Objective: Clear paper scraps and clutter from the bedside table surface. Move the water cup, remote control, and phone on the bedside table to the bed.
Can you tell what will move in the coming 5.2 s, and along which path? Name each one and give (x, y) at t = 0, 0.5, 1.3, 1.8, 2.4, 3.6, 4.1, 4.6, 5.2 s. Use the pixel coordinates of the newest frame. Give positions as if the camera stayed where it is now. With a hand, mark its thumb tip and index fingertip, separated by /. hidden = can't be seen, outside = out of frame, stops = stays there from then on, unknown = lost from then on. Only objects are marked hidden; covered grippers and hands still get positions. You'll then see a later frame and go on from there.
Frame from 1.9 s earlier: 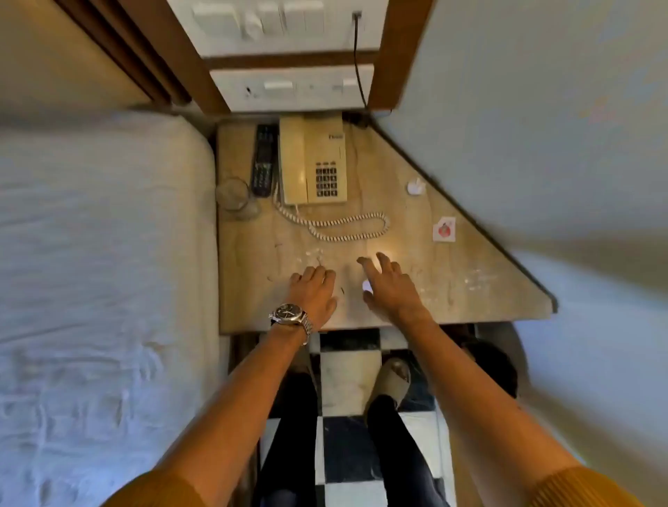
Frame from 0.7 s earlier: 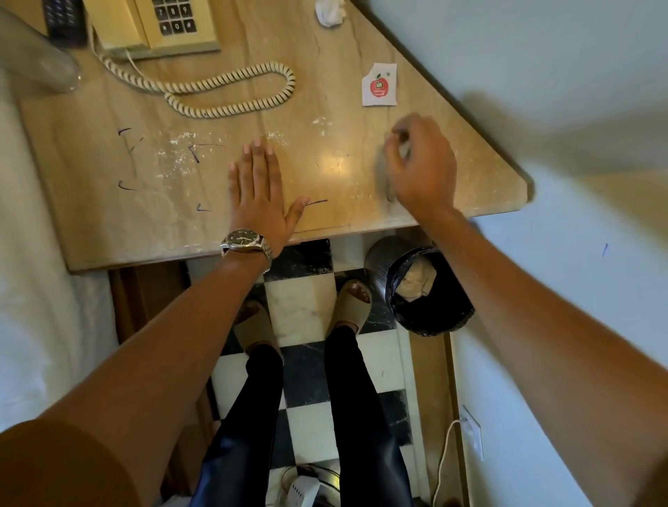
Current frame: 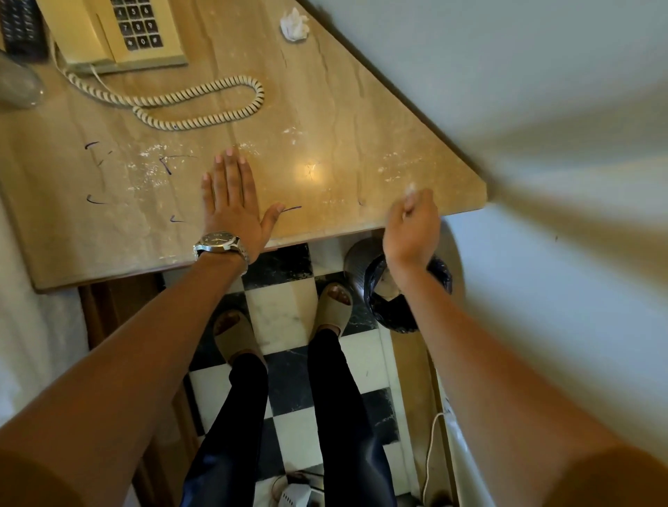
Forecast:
crumpled white paper ball: (294, 26) (294, 26) (323, 152) hidden hidden hidden hidden hidden hidden
clear drinking glass: (16, 82) (16, 82) (16, 82) (16, 82) (16, 82) outside outside outside outside
black remote control: (21, 25) (21, 25) (21, 25) (21, 25) (21, 25) (21, 25) (21, 25) (21, 25) outside
left hand: (271, 201)/(229, 161) (267, 200)/(225, 160) (265, 201)/(223, 160) (265, 186)/(222, 145) (246, 199)/(225, 157) outside outside outside (21, 44)/outside
right hand: (397, 209)/(397, 220) (356, 301)/(362, 300) (316, 163)/(325, 151) (376, 326)/(377, 305) (260, 263)/(263, 260) (76, 84)/outside (78, 105)/outside (73, 104)/outside (65, 54)/outside

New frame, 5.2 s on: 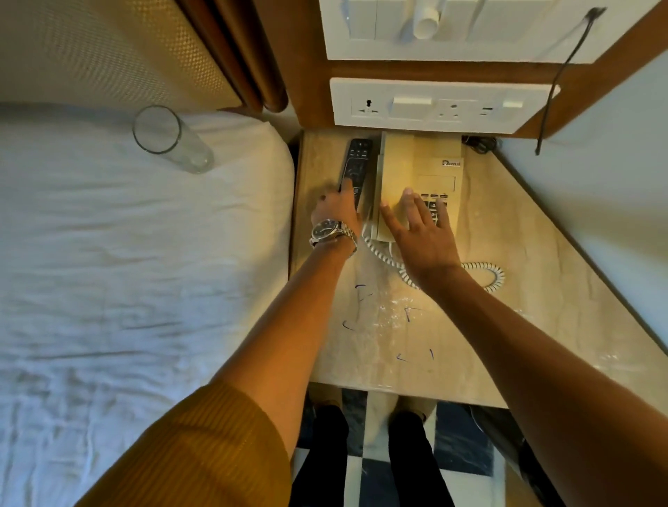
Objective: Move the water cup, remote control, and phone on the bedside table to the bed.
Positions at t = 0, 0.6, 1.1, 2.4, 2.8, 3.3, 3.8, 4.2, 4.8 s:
black remote control: (355, 172) (236, 197) (156, 208) (134, 224) stops
beige corded telephone: (421, 186) (421, 186) (421, 186) (260, 244) (210, 242) (192, 227) stops
left hand: (358, 219)/(342, 184) (245, 244)/(216, 220) (172, 250)/(141, 236) (234, 293)/(229, 248) (194, 273)/(186, 288) (170, 257)/(149, 269) (267, 299)/(251, 304) (345, 375)/(314, 336) (362, 391)/(310, 326)
right hand: (399, 244)/(384, 195) (404, 238)/(382, 196) (402, 242)/(386, 201) (280, 294)/(281, 260) (235, 275)/(257, 253) (211, 257)/(235, 241) (296, 314)/(305, 309) (376, 414)/(384, 406) (385, 425)/(380, 431)

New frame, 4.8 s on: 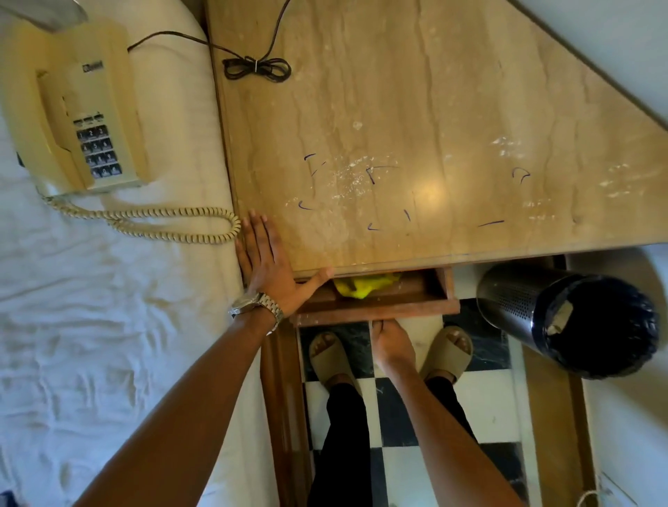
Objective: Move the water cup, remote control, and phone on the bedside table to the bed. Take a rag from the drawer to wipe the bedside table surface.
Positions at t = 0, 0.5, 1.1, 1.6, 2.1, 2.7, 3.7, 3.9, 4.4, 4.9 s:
yellow-green rag: (365, 284) (353, 290) (386, 308) (359, 276) (404, 248) (374, 430) (391, 72) (357, 40) (382, 163) (310, 160)
left hand: (334, 273)/(264, 218) (337, 309)/(264, 218) (343, 359)/(287, 256) (318, 285)/(281, 213) (326, 280)/(266, 177) (320, 288)/(264, 180) (318, 267)/(248, 166) (318, 264)/(248, 167) (316, 266)/(252, 173) (317, 266)/(249, 164)
right hand: (376, 318)/(374, 328) (357, 303)/(378, 287) (416, 337)/(410, 314) (382, 282)/(379, 272) (384, 241)/(401, 230) (389, 385)/(386, 350) (385, 54)/(421, 25) (349, 26)/outside (378, 159)/(378, 108) (310, 177)/(296, 130)

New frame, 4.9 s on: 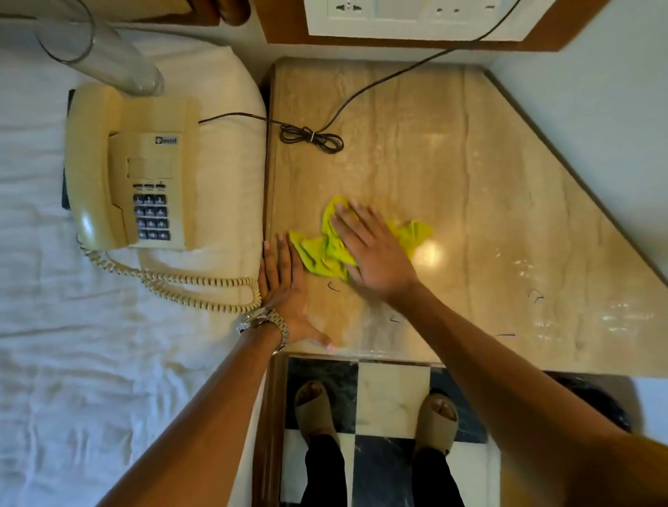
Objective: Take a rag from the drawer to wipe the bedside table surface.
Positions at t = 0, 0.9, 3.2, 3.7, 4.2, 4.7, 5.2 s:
yellow-green rag: (344, 241) (407, 301) hidden hidden (594, 269) (428, 141) (520, 161)
left hand: (340, 352)/(288, 240) (341, 306)/(291, 239) unknown
right hand: (343, 261)/(338, 216) (429, 314)/(398, 273) unknown

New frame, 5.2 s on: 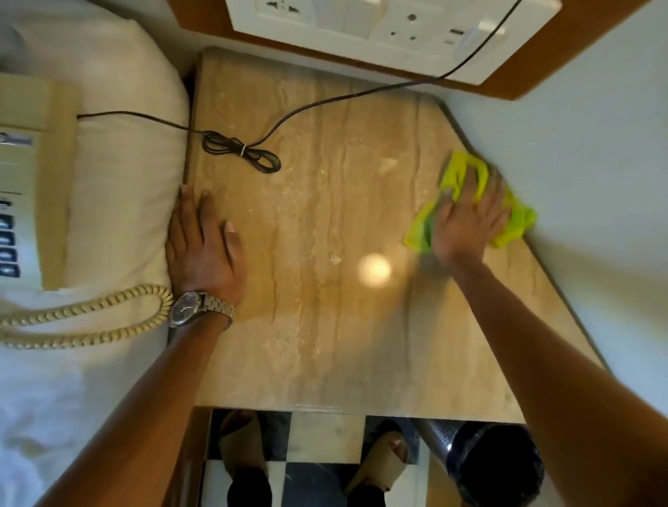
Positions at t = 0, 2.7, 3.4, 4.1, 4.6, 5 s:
yellow-green rag: (468, 204) (322, 349) (355, 116) (325, 187) (273, 313) (289, 255)
left hand: (221, 224)/(197, 195) (217, 219)/(183, 192) (223, 222)/(194, 192) (210, 214)/(188, 189) (167, 192)/(179, 188) (140, 173)/(184, 191)
right hand: (447, 193)/(472, 171) (295, 386)/(278, 352) (326, 118)/(331, 84) (294, 200)/(295, 167) (252, 334)/(240, 299) (270, 279)/(248, 245)

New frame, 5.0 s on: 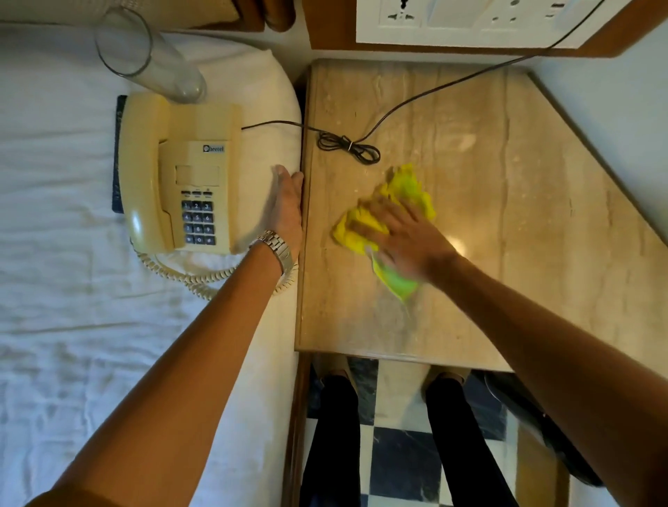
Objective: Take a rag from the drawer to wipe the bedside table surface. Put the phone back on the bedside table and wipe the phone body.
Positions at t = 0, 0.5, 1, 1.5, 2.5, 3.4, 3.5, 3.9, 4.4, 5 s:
beige corded telephone: (179, 175) (179, 175) (179, 175) (179, 175) (179, 175) (298, 191) (317, 193) (424, 168) (427, 151) (428, 151)
yellow-green rag: (386, 225) (347, 280) (364, 222) (555, 243) (425, 287) (447, 282) (461, 279) (533, 287) (510, 129) (469, 190)
left hand: (280, 163)/(300, 177) (270, 148)/(303, 164) (267, 159)/(307, 168) (340, 202)/(307, 176) (234, 150)/(199, 125) (311, 178)/(252, 159) (339, 178)/(285, 152) (433, 142)/(393, 137) (410, 113)/(394, 122) (402, 120)/(387, 160)
right hand: (370, 245)/(352, 218) (345, 332)/(323, 302) (342, 243)/(333, 213) (523, 237)/(529, 208) (404, 306)/(399, 270) (427, 298)/(423, 262) (442, 292)/(442, 257) (507, 296)/(512, 260) (510, 149)/(519, 104) (441, 244)/(436, 201)

